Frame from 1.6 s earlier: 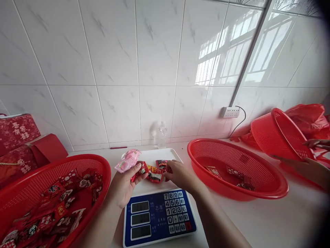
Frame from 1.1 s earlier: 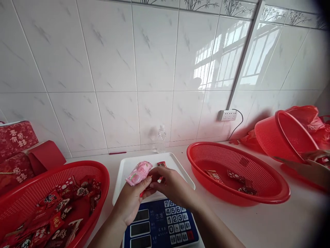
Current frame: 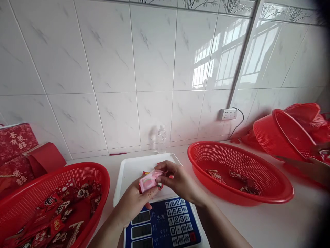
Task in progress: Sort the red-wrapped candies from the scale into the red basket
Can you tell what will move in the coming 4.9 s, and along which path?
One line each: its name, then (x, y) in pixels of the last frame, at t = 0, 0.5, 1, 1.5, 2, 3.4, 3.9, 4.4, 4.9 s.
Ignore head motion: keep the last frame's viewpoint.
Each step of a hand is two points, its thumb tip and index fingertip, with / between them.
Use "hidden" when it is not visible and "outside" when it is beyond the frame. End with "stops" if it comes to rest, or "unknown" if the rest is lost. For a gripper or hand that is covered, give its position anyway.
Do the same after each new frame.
pink candy packet: (150, 181) (153, 169) (151, 169) stops
red patterned candy: hidden hidden hidden (169, 182) (169, 182) (169, 182) (169, 182) (169, 182) (170, 172)
dark red candy with round emblem: (135, 184) (133, 180) (152, 178) (164, 168) (157, 169) stops
left hand: (159, 185)/(161, 180) (127, 162)/(140, 170) (150, 175)/(152, 172) (145, 174)/(142, 167) (151, 183)/(152, 173) unknown
right hand: (156, 176)/(156, 171) (165, 170)/(156, 169) (157, 173)/(152, 163) (168, 166)/(164, 166) (162, 176)/(156, 175) (169, 192)/(160, 178) (163, 192)/(155, 180) (170, 180)/(166, 172) (171, 168)/(168, 170)

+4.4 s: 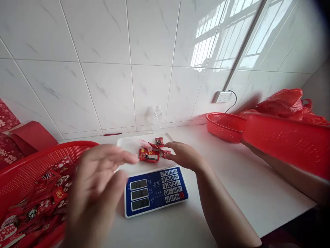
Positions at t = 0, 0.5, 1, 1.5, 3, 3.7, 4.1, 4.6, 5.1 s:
red patterned candy: (166, 154) (167, 147) (156, 150) (183, 133) (213, 141) stops
dark red candy with round emblem: (154, 146) (154, 146) (154, 146) (154, 146) (160, 141) hidden hidden hidden hidden
right hand: (166, 154)/(162, 148) (167, 144)/(164, 146) (160, 150)/(156, 154) (181, 135)/(178, 131) (169, 139)/(167, 140) (154, 150)/(152, 146) (164, 149)/(159, 146) (181, 136)/(177, 132) (152, 152)/(146, 153)

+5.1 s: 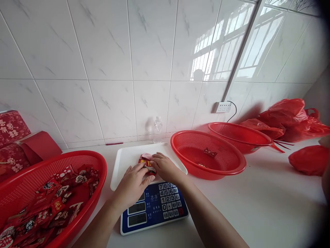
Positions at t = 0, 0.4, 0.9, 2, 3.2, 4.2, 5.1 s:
pink candy packet: (147, 156) (173, 139) hidden hidden hidden hidden hidden
large red and gold candy packet with wedding couple: (147, 166) (147, 166) (148, 168) (148, 170) (142, 164) (146, 154) (151, 168)
left hand: (153, 175)/(155, 171) (153, 176)/(153, 174) (142, 165)/(144, 166) (139, 169)/(146, 166) (141, 158)/(141, 160) (137, 156)/(142, 153) (142, 166)/(139, 152)
right hand: (150, 163)/(145, 164) (174, 145)/(173, 142) (149, 161)/(143, 158) (155, 175)/(153, 169) (143, 164)/(146, 167) (146, 161)/(149, 164) (157, 153)/(152, 163)

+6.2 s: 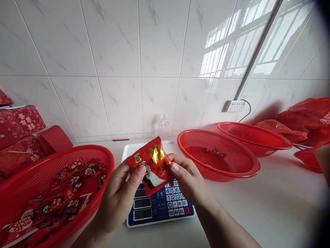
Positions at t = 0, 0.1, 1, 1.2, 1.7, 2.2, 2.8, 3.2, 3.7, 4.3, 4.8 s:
large red and gold candy packet with wedding couple: (151, 166) (155, 169) (156, 163) (150, 157) (154, 156) (148, 163) (186, 136) hidden hidden hidden hidden
left hand: (143, 166)/(152, 160) (148, 168)/(156, 161) (153, 167)/(159, 158) (147, 160)/(153, 154) (155, 169)/(161, 167) (148, 164)/(151, 159) (148, 162)/(152, 156) (161, 187)/(162, 178) (75, 214)/(84, 192) (66, 204)/(75, 189) (55, 204)/(65, 192)
right hand: (167, 165)/(160, 173) (167, 164)/(159, 171) (163, 160)/(156, 164) (159, 162)/(157, 174) (164, 163)/(159, 176) (156, 167)/(162, 181) (192, 133)/(183, 143) (200, 135)/(197, 136) (157, 166)/(153, 160) (157, 168)/(152, 161) (156, 169)/(151, 163)

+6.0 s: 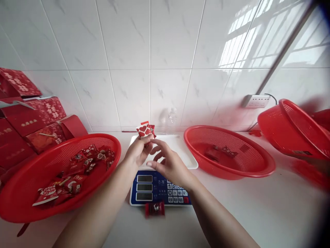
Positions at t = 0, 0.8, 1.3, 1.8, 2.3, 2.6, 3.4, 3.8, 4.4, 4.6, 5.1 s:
white candy packet with red hearts: (144, 130) (149, 145) (145, 142) (140, 139) (144, 134) (137, 132) (144, 132) (143, 133) (139, 133) (137, 131) (147, 138)
small dark red candy with black label: (155, 209) hidden hidden hidden (192, 216) (162, 153) (161, 146) stops
small red candy: (152, 130) (156, 145) (152, 142) (147, 139) (152, 134) (146, 130) (153, 132) (152, 132) (162, 136) (164, 146) (156, 153)
orange-red candy with gold print: (145, 123) (149, 137) (144, 134) (139, 131) (144, 125) (138, 122) (148, 123) (146, 123) (146, 126) (144, 125) (155, 134)
left hand: (152, 133)/(148, 134) (156, 150)/(156, 144) (153, 147)/(153, 141) (149, 145)/(148, 140) (152, 139)/(150, 135) (147, 136)/(144, 133) (152, 137)/(149, 135) (151, 137)/(149, 135) (149, 134)/(148, 135) (147, 133)/(146, 135) (156, 142)/(158, 142)
right hand: (150, 159)/(151, 140) (161, 203)/(155, 202) unknown

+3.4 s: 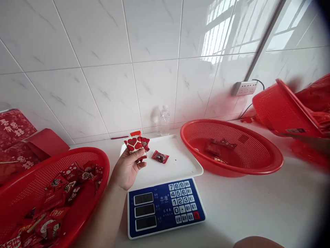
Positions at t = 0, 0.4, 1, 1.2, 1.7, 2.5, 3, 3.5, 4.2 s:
white candy packet with red hearts: (134, 144) (132, 146) (127, 146) (124, 145) (139, 151) (127, 145) (133, 145) stops
small red candy: (145, 143) (144, 144) (157, 148) (161, 159) (153, 170) stops
orange-red candy with gold print: (136, 134) (133, 135) (133, 140) (130, 139) (148, 147) (165, 166) stops
maroon candy with white lettering: hidden hidden hidden hidden hidden (141, 150) (150, 152) (154, 150) (156, 155)
small red candy with white print: hidden hidden hidden hidden hidden (136, 159) (142, 161) (140, 149) (143, 165)
left hand: (144, 149)/(141, 146) (143, 150)/(141, 146) (140, 147)/(139, 147) (138, 146)/(137, 147) (150, 155)/(152, 153) (139, 146)/(139, 146) (144, 150)/(146, 146) (139, 147)/(139, 143) (138, 148)/(137, 146)

